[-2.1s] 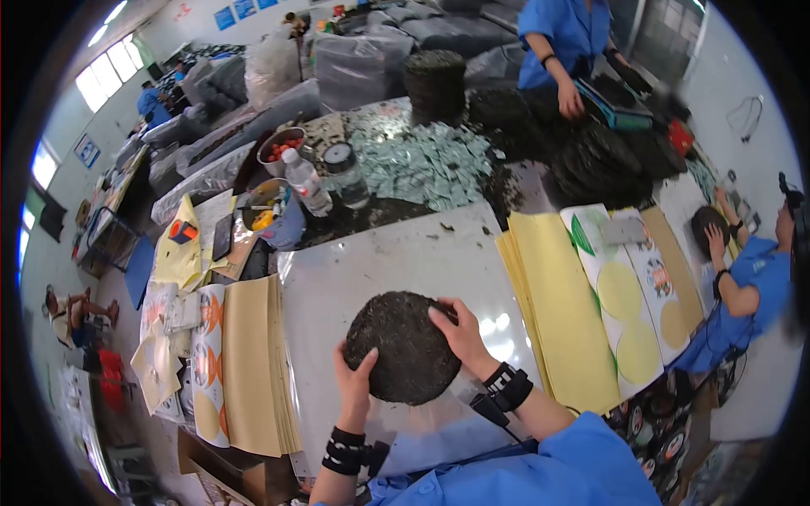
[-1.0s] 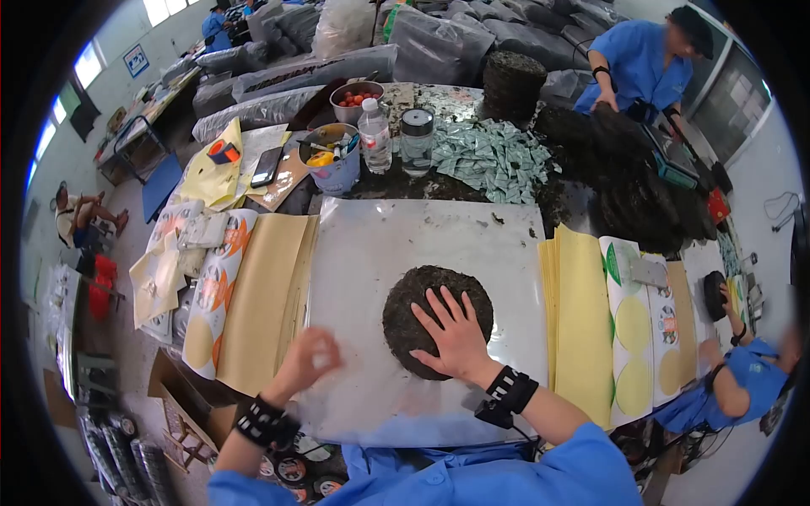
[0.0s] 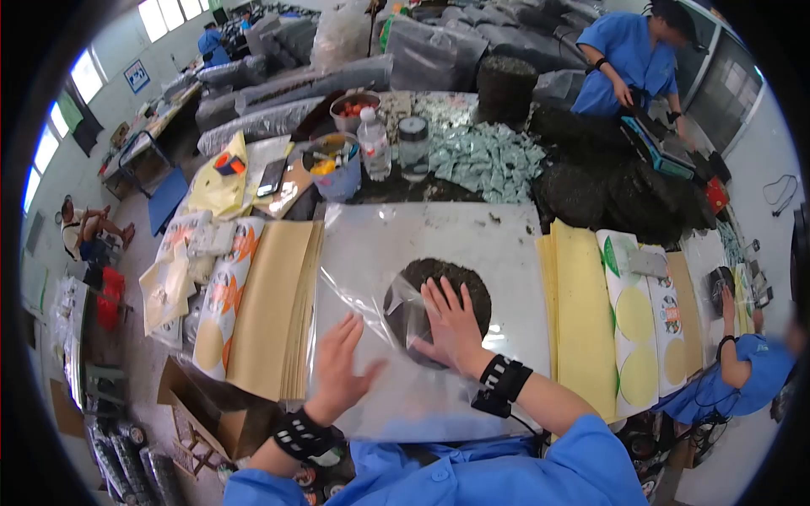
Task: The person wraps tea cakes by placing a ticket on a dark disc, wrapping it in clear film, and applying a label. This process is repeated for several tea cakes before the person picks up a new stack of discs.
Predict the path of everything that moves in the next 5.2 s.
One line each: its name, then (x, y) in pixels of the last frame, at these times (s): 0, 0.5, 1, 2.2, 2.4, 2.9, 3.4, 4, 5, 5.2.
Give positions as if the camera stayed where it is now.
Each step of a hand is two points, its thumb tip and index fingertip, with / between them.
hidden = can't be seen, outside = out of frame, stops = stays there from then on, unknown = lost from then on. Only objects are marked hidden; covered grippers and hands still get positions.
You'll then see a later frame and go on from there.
clear film sheet: (424, 310) (437, 299) (442, 283) (445, 291) (452, 297) (431, 317) (440, 312) stops
round green label: (618, 257) (618, 257) (618, 257) (618, 257) (618, 257) (618, 257) (618, 257) (619, 258) (468, 305) (441, 298)
left hand: (384, 371)/(362, 341) (430, 330)/(435, 316) (436, 335)/(425, 306) (446, 313)/(429, 267) (438, 294)/(419, 269) (444, 333)/(443, 291) (465, 326)/(456, 290) (467, 332)/(455, 295) (461, 324)/(456, 292) (441, 311)/(432, 281)
right hand: (413, 338)/(425, 288) (507, 399)/(511, 377) (447, 342)/(461, 304) (451, 288)/(463, 260) (469, 281)/(475, 258) (445, 335)/(444, 315) (527, 303)/(530, 292) (612, 267)/(613, 266) (486, 292)/(470, 287) (449, 286)/(442, 264)

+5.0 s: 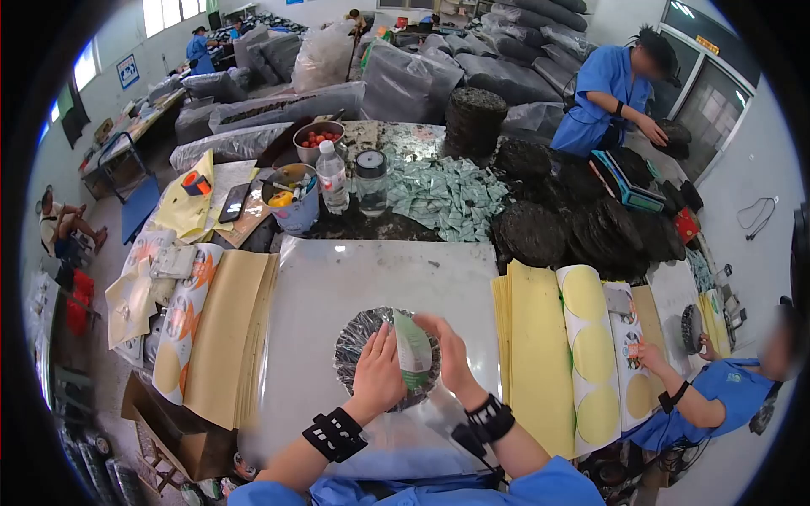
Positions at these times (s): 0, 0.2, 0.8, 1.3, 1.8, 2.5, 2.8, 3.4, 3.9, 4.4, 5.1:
dark round tea cake: (386, 358) (384, 357) (388, 358) (346, 352) (347, 354) (349, 354) (291, 410) hidden hidden hidden hidden
dark round tea cake: (529, 233) (529, 233) (529, 233) (529, 233) (529, 233) (529, 233) (529, 233) (529, 233) (521, 230) (400, 340) (435, 346)
clear film sheet: (386, 358) (384, 357) (388, 358) (346, 352) (347, 354) (349, 354) (291, 410) hidden hidden hidden hidden
round green label: (413, 350) (386, 340) (384, 357) hidden hidden hidden hidden hidden hidden hidden hidden
round orange label: (179, 319) (179, 319) (179, 319) (183, 313) (170, 357) (344, 347) (292, 409) hidden hidden hidden hidden
small pale green packet: hidden hidden hidden hidden hidden hidden hidden hidden (350, 277) (293, 374) (378, 358)
left hand: (408, 367)/(403, 335) (387, 354)/(380, 323) (346, 346)/(342, 333) (197, 334)/(190, 326) (166, 348)/(167, 348) (356, 414)/(355, 395) (405, 444)/(407, 433) (436, 256)/(430, 254) (341, 281)/(343, 276) (283, 379)/(281, 376) (365, 376)/(370, 370)
right hand: (430, 338)/(417, 331) (395, 330)/(391, 306) (419, 336)/(442, 320) (366, 411)/(354, 399) (364, 418)/(352, 400) (350, 358)/(343, 335) (356, 372)/(354, 350) (545, 320)/(548, 314) (537, 234)/(549, 247) (430, 323)/(439, 311) (465, 347)/(453, 339)

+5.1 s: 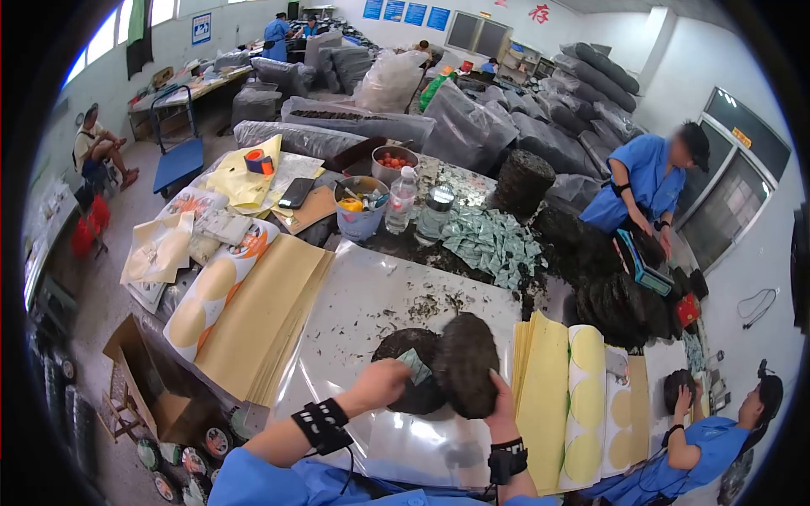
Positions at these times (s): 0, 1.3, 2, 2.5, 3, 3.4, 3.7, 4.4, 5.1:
dark round tea cake: (466, 366) (413, 364) stops
clear film sheet: (405, 361) (397, 368) (403, 364) (418, 352) (420, 339) (407, 350) (406, 349) (393, 359) (386, 372)
left hand: (398, 379)/(403, 375) (307, 438)/(306, 435) (359, 431)/(362, 411) (400, 388)/(411, 367) (403, 386)/(406, 359) (417, 394)/(402, 351) (412, 379)/(409, 339) (414, 367)/(410, 349) (436, 391)/(435, 343)
right hand: (489, 372)/(478, 364) (398, 379)/(412, 340) (397, 380)/(410, 340) (467, 450)/(483, 410) (427, 384)/(456, 356) (432, 365)/(450, 346) (422, 347)/(440, 338) (413, 349)/(434, 334) (424, 361)/(431, 351)

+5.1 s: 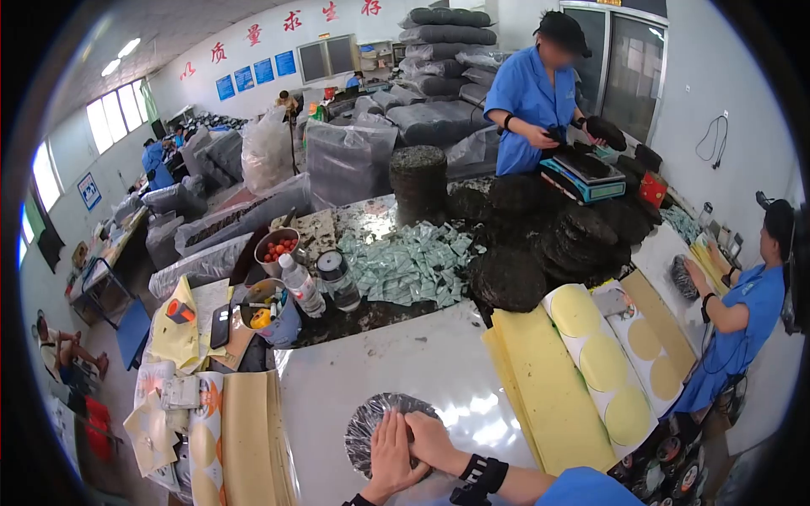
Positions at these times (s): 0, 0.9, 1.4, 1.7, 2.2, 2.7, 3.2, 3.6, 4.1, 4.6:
dark round tea cake: (394, 438) (402, 442) (406, 444) (406, 443) (392, 441) (388, 442) (393, 439) (355, 439) (368, 448) (373, 448)
clear film sheet: (394, 438) (402, 442) (406, 444) (406, 443) (392, 441) (388, 442) (393, 439) (355, 439) (368, 448) (373, 448)
round green label: hidden hidden (631, 412) (658, 421) (412, 421) (387, 431) (389, 438) hidden hidden hidden
round orange label: (209, 394) (209, 394) (209, 394) (209, 394) (209, 394) (209, 394) (209, 394) (209, 394) (209, 390) (161, 386)
left hand: (428, 457)/(399, 416) (421, 447)/(400, 418) (419, 445)/(401, 416) (420, 444)/(402, 416) (421, 445)/(411, 423) (381, 434)/(380, 411) (358, 438)/(345, 428) (295, 447)/(293, 439) (219, 404)/(216, 400) (171, 405)/(169, 398)
right hand: (402, 434)/(403, 422) (613, 375)/(627, 377) (613, 429)/(621, 420) (664, 410)/(663, 410) (447, 454)/(448, 435) (392, 424)/(384, 400) (373, 453)/(373, 415) (384, 458)/(380, 434) (396, 494)/(384, 488) (403, 496)/(386, 488)

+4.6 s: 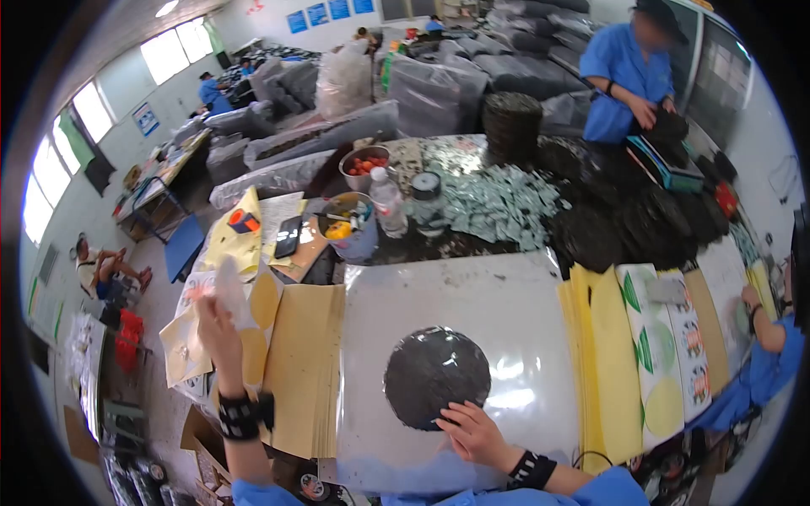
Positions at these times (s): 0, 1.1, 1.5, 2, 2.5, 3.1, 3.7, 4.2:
dark round tea cake: (589, 237) (589, 237) (589, 237) (589, 237) (578, 235) (533, 288) (552, 344) (517, 352)
small pale green packet: hidden hidden hidden hidden (472, 245) (373, 388) (469, 347) (481, 361)
left hand: (225, 308)/(224, 301) (483, 435)/(482, 426) (478, 340)/(476, 339) (443, 247)/(436, 238) (472, 247)/(466, 249) (360, 391)/(358, 394) (451, 374)/(455, 369) (440, 361)/(423, 357)
right hand: (453, 435)/(440, 423) (451, 383)/(452, 360) (599, 345)/(606, 333) (619, 301)/(627, 291) (590, 238)/(610, 245) (567, 285)/(559, 278) (562, 348)/(539, 358) (534, 348)/(516, 348)

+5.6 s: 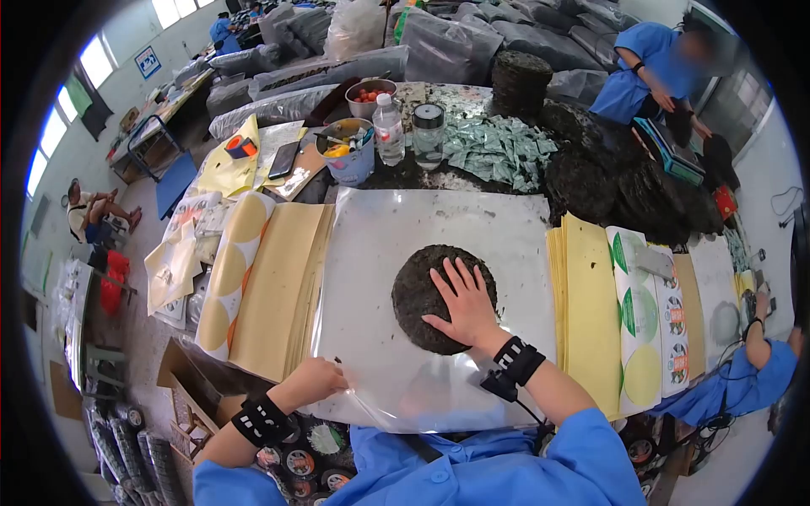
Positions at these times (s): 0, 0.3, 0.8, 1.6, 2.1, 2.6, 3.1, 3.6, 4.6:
dark round tea cake: (443, 299) (440, 296) (444, 293) (445, 292) (451, 291) (450, 289) (449, 286) (452, 291) (463, 304)
clear film sheet: (437, 306) (435, 302) (440, 294) (443, 290) (433, 273) (436, 283) (432, 296) (426, 305) (395, 293)
left hand: (333, 396)/(343, 387) (339, 413)/(342, 397) (392, 355)/(375, 314) (417, 311)/(422, 285) (450, 322)/(425, 280) (456, 311)/(436, 257) (451, 309)/(449, 284) (450, 289)/(448, 273) (470, 316)/(469, 278)
right hand: (426, 317)/(435, 271) (426, 314)/(435, 268) (427, 315)/(437, 265) (468, 392)/(498, 350) (452, 310)/(475, 282) (438, 289)/(456, 260) (442, 280)/(466, 262) (443, 285)/(463, 272) (568, 298)/(572, 297)

